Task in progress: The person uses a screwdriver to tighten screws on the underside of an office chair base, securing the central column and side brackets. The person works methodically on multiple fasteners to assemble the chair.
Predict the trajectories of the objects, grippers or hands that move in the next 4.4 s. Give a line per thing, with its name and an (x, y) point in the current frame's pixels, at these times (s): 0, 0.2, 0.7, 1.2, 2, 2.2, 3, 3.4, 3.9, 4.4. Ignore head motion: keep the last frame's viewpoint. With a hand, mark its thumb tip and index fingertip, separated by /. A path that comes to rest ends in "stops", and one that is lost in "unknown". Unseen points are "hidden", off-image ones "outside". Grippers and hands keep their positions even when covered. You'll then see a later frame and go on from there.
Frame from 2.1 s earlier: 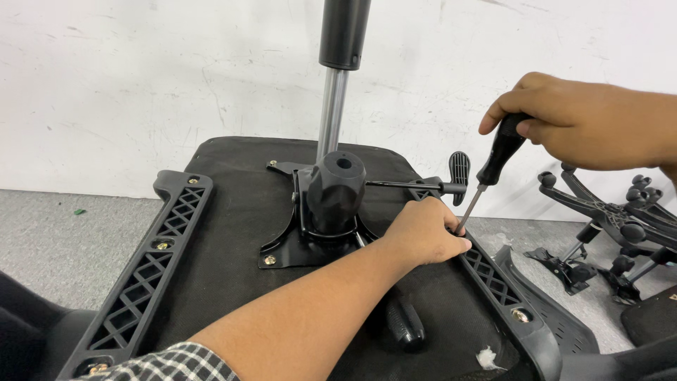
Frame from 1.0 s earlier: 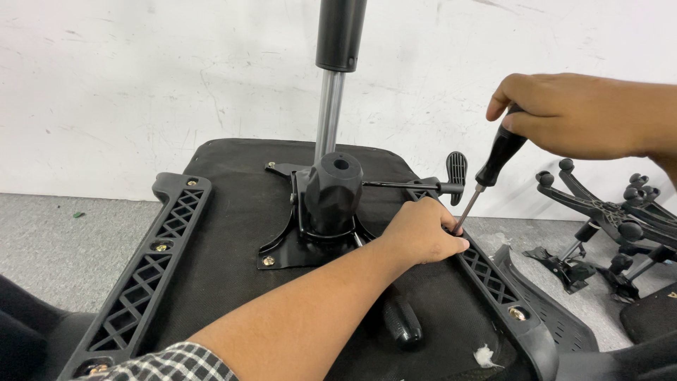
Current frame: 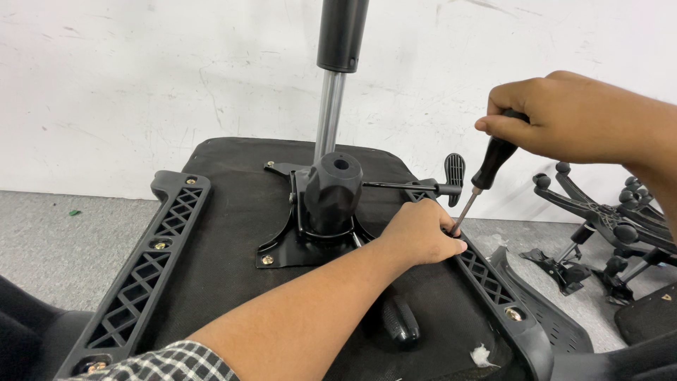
right hand: (489, 126)/(514, 138) (505, 119)/(521, 127) (515, 138)/(503, 142) (494, 127)/(508, 139) (513, 141)/(499, 145) (499, 143)/(496, 148) (497, 126)/(513, 139) (520, 138)/(496, 142) (498, 138)/(494, 142) (493, 128)/(506, 145)

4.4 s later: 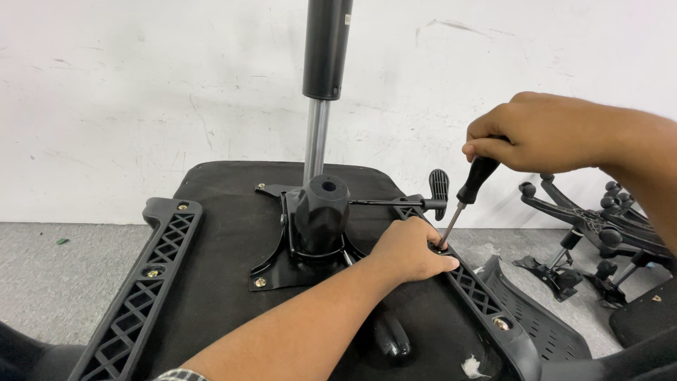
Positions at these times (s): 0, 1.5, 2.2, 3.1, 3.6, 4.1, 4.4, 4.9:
right hand: (469, 147)/(483, 162) (473, 144)/(500, 157) (477, 163)/(468, 162) (502, 151)/(492, 151) (482, 164)/(470, 160) (478, 150)/(494, 162) (487, 148)/(489, 156) (472, 157)/(467, 161)

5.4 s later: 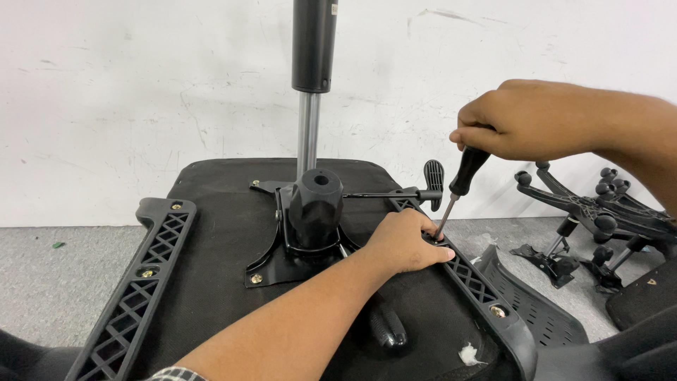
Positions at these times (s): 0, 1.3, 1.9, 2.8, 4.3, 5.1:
black-handled screwdriver: (461, 182) (458, 183) (460, 186) (464, 185) (419, 211) (387, 241)
left hand: (450, 258)/(438, 245) (443, 250)/(438, 240) (445, 229)/(424, 254) (441, 245)/(440, 237) (415, 259)/(407, 253) (428, 291)/(367, 301)
right hand: (460, 135)/(486, 150) (473, 86)/(479, 124) (492, 85)/(472, 126) (483, 81)/(498, 131) (398, 191)/(393, 189) (454, 226)/(444, 228)

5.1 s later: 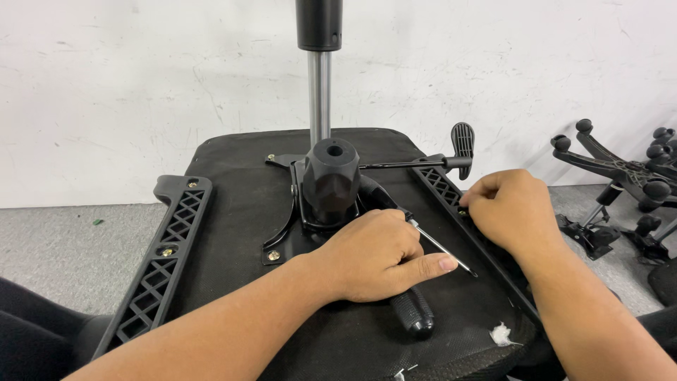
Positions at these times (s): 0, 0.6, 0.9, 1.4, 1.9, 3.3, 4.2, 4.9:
black-handled screwdriver: (407, 305) (407, 305) (407, 305) (407, 305) (407, 305) (388, 264) (412, 248) (403, 272)
left hand: (450, 268)/(385, 279) (448, 269)/(383, 281) (449, 266)/(386, 279) (455, 246)/(433, 269) (438, 225)/(396, 243) (261, 240)/(257, 267) (265, 243)/(257, 270) (266, 245)/(256, 268)
right hand: (477, 200)/(466, 202) (484, 208)/(464, 209) (472, 203)/(452, 204) (429, 240)/(420, 233) (417, 337)/(430, 293) (395, 279)/(374, 243) (401, 259)/(391, 235) (348, 244)/(355, 227)

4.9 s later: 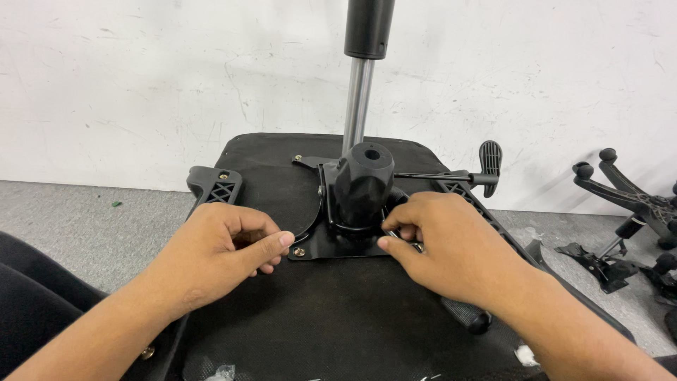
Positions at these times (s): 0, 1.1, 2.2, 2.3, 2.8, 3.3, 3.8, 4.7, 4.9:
black-handled screwdriver: (400, 197) (400, 197) (400, 197) (400, 197) (400, 197) (400, 197) (400, 197) (494, 211) (519, 205)
black-handled screwdriver: (436, 277) hidden hidden hidden (446, 268) stops
brass screw with washer: hidden hidden hidden (109, 329) (217, 169) (360, 137) (331, 145) (444, 121) (451, 117)
left hand: (296, 236)/(282, 259) (61, 330)/(67, 323) (104, 371)/(111, 364) (104, 337)/(110, 328) (207, 176)/(221, 172) (363, 142)/(364, 147) (335, 149)/(336, 160) (445, 121)/(443, 134) (451, 121)/(452, 128)
right hand: (377, 245)/(384, 229) (76, 313)/(66, 311) (75, 293)/(76, 292) (90, 272)/(90, 272) (251, 170)/(244, 166) (409, 149)/(401, 144) (450, 216)/(456, 210) (456, 227)/(471, 228) (468, 215)/(476, 224)

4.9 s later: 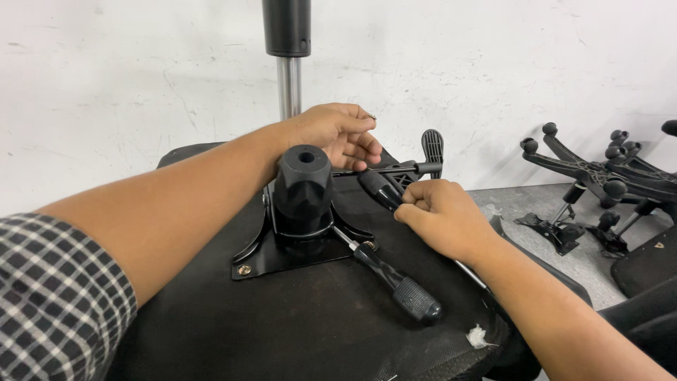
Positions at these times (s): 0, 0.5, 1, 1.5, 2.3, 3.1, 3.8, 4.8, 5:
black-handled screwdriver: (407, 214) (430, 192) (439, 191) (446, 182) (451, 168) (439, 152) (439, 75) (417, 94) (419, 95)
brass screw with washer: (372, 117) (384, 134) (394, 148) (403, 160) (401, 162) hidden hidden hidden hidden
left hand: (372, 121)/(375, 128) (383, 140)/(382, 143) (397, 139)/(402, 135) (401, 164)/(403, 158) (394, 167)/(400, 158) (392, 168)/(396, 155) (380, 165)/(388, 162) (368, 165)/(387, 159) (368, 166)/(386, 158)
right hand: (400, 214)/(411, 221) (424, 183)/(417, 197) (428, 179)/(422, 195) (435, 180)/(431, 194) (444, 167)/(445, 185) (436, 153)/(436, 164) (435, 79)/(439, 78) (416, 96)/(421, 92) (418, 94)/(422, 89)

